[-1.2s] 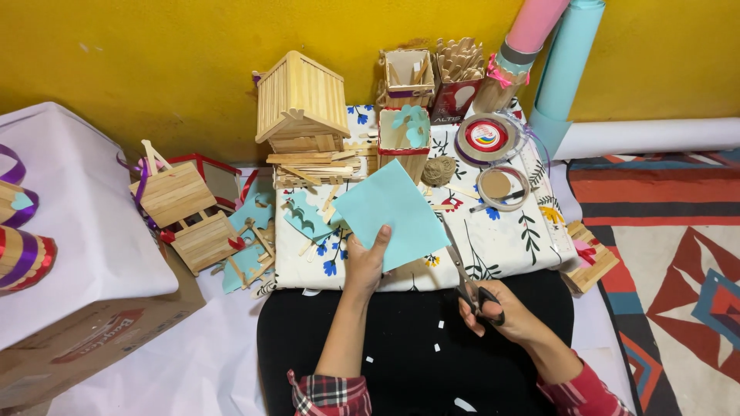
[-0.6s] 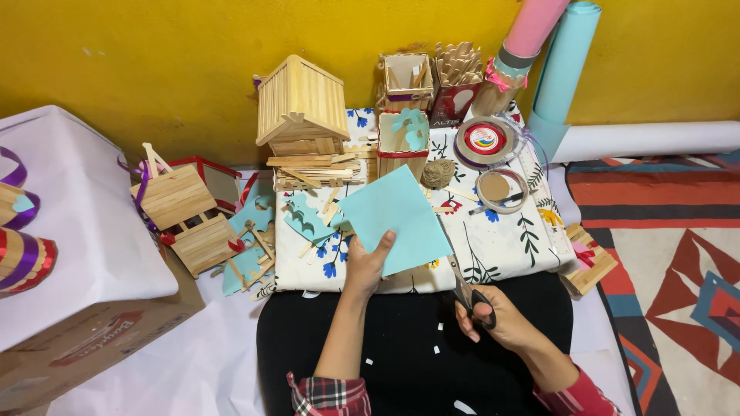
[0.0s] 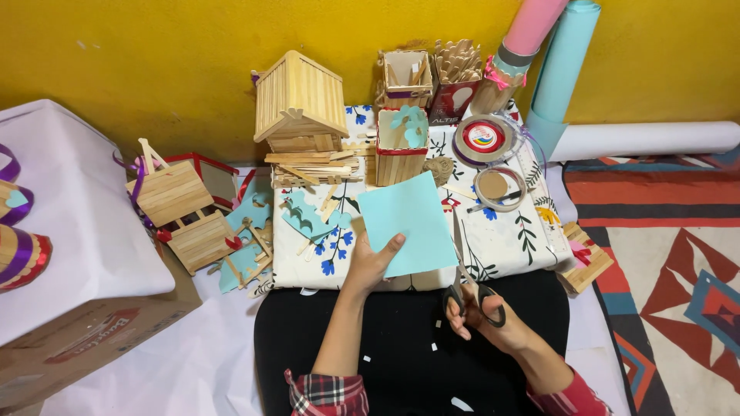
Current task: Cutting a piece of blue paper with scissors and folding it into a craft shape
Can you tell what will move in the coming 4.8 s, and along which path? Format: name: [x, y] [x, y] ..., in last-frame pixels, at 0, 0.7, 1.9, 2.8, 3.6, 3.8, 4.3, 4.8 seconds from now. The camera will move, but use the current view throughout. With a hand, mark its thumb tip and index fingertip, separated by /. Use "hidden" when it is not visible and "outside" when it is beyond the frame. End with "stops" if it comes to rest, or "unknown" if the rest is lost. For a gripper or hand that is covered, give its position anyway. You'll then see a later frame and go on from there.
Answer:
black-handled scissors: [465, 281] [462, 285] [474, 264] [485, 237] [502, 235] stops
light blue paper square: [408, 224] [417, 231] [424, 240] [410, 223] [406, 221] [407, 224] [475, 177] [474, 173]
left hand: [402, 236]/[394, 237] [412, 244]/[403, 239] [419, 252]/[406, 236] [402, 227]/[393, 234] [357, 218]/[361, 212] [368, 220]/[372, 218] [361, 220]/[362, 222] [370, 229]/[363, 208]
right hand: [506, 297]/[455, 314] [486, 289]/[453, 304] [498, 270]/[458, 290] [499, 253]/[508, 246] [437, 224]/[440, 214] [440, 222]/[445, 219] [499, 196]/[504, 199] [461, 200]/[487, 188]

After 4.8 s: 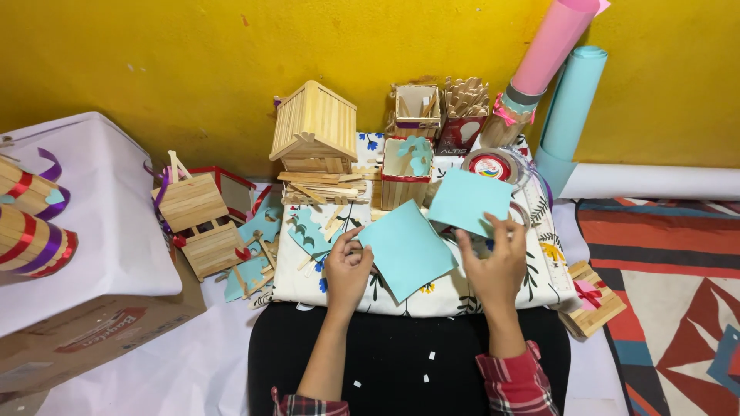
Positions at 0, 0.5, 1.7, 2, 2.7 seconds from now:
light blue paper square: [471, 202] [460, 202] [460, 202] [460, 202] [493, 173]
light blue paper square: [405, 250] [410, 251] [385, 263] stops
left hand: [368, 250]/[362, 230] [360, 243]/[371, 229] [405, 279]/[395, 249] [407, 276]/[376, 246] [409, 277]/[384, 246]
right hand: [458, 228]/[485, 217] [447, 255]/[443, 256] [399, 261]/[397, 238] [417, 246]/[417, 232] [498, 200]/[495, 193]

